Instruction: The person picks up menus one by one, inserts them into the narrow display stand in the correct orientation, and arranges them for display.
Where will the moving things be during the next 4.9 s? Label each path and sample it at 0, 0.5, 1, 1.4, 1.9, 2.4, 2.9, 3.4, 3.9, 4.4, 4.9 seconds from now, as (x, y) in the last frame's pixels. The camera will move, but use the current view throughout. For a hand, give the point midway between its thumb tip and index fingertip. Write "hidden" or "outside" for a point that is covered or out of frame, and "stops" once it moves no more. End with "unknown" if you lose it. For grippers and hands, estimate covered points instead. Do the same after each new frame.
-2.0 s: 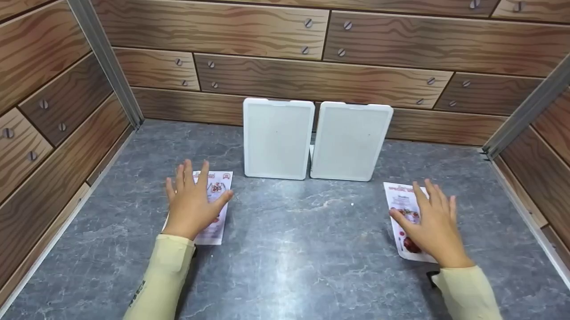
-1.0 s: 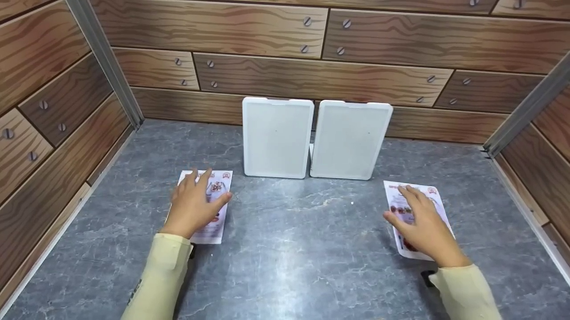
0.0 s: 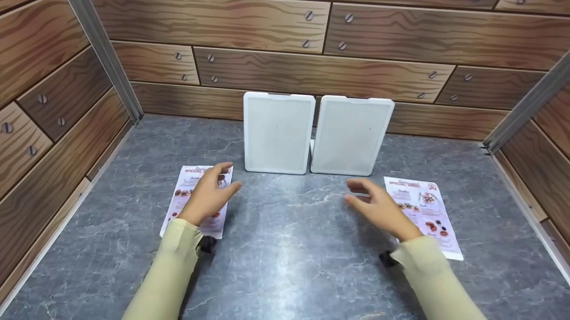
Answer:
white display stand: (278, 134) (278, 134) (278, 134) (278, 133) (277, 140) (282, 148) (289, 156) stops
left hand: (246, 177) (251, 164) (253, 157) (256, 158) (257, 166) (263, 175) (268, 182) (269, 183) (267, 182) (234, 177) (208, 187)
right hand: (352, 194) (324, 180) (313, 168) (311, 166) (312, 172) (316, 180) (324, 189) (325, 191) (326, 192) (334, 191) (333, 194)

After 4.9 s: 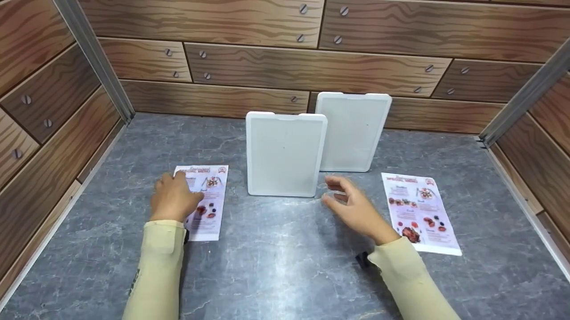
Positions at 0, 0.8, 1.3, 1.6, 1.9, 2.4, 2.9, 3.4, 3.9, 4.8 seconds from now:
printed special menu sheet: (194, 201) (194, 201) (196, 203) (196, 201) (200, 192) (196, 174) (199, 156) (226, 154) (281, 181) (302, 185)
left hand: (203, 188) (195, 201) (196, 205) (194, 203) (186, 192) (188, 172) (186, 153) (214, 153) (266, 175) (288, 184)

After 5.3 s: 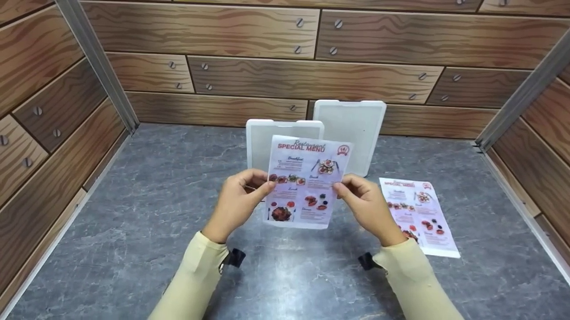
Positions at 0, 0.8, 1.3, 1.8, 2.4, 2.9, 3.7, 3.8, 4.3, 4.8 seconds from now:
printed special menu sheet: (306, 185) (305, 183) (305, 181) (309, 177) (309, 177) (310, 179) (325, 167) (327, 165) (330, 162) (344, 153)
right hand: (340, 191) (340, 191) (340, 191) (344, 189) (344, 188) (345, 188) (355, 178) (357, 176) (360, 174) (369, 169)

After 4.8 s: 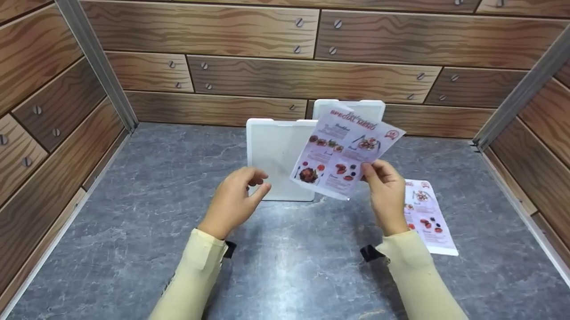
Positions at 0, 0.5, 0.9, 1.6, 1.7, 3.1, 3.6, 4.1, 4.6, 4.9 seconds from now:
printed special menu sheet: (343, 152) (360, 140) (377, 122) (385, 89) (385, 89) (359, 79) (357, 78) (354, 78) stops
left hand: (278, 186) (276, 182) (277, 175) (266, 146) (266, 145) (268, 139) (268, 137) (288, 119) (301, 119) (301, 115)
right hand: (368, 168) (381, 161) (395, 148) (401, 114) (401, 112) (377, 97) (376, 95) stops

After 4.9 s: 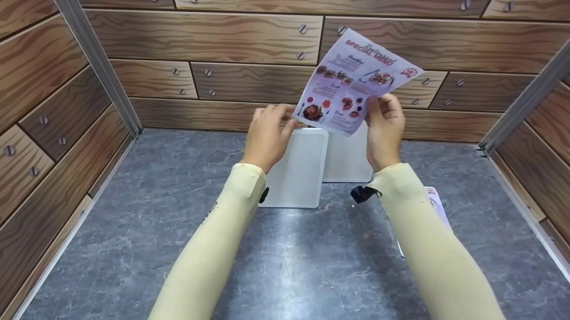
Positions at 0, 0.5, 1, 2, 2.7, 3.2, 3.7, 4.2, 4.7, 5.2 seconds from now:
printed special menu sheet: (354, 84) (351, 85) (341, 103) (340, 76) (343, 71) (337, 74) (336, 72) (332, 78) (328, 81) (323, 82)
left hand: (304, 122) (301, 128) (299, 128) (296, 129) (297, 124) (295, 126) (294, 126) (292, 128) (287, 129) (283, 130)
right hand: (375, 101) (371, 102) (365, 102) (369, 85) (371, 83) (368, 85) (365, 87) (360, 89) (355, 94) (351, 93)

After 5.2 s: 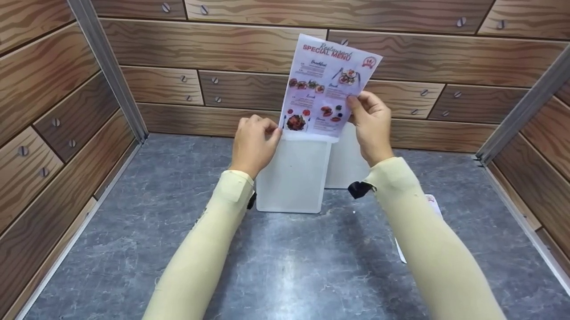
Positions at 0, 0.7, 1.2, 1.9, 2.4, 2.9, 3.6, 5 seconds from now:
printed special menu sheet: (327, 91) (319, 93) (313, 92) (304, 96) (303, 103) (299, 121) (299, 127) (298, 135)
left hand: (287, 136) (286, 130) (283, 132) (276, 135) (277, 126) stops
right hand: (354, 101) (349, 104) (344, 108) (337, 111) (335, 117) (335, 122) (335, 123) (334, 128)

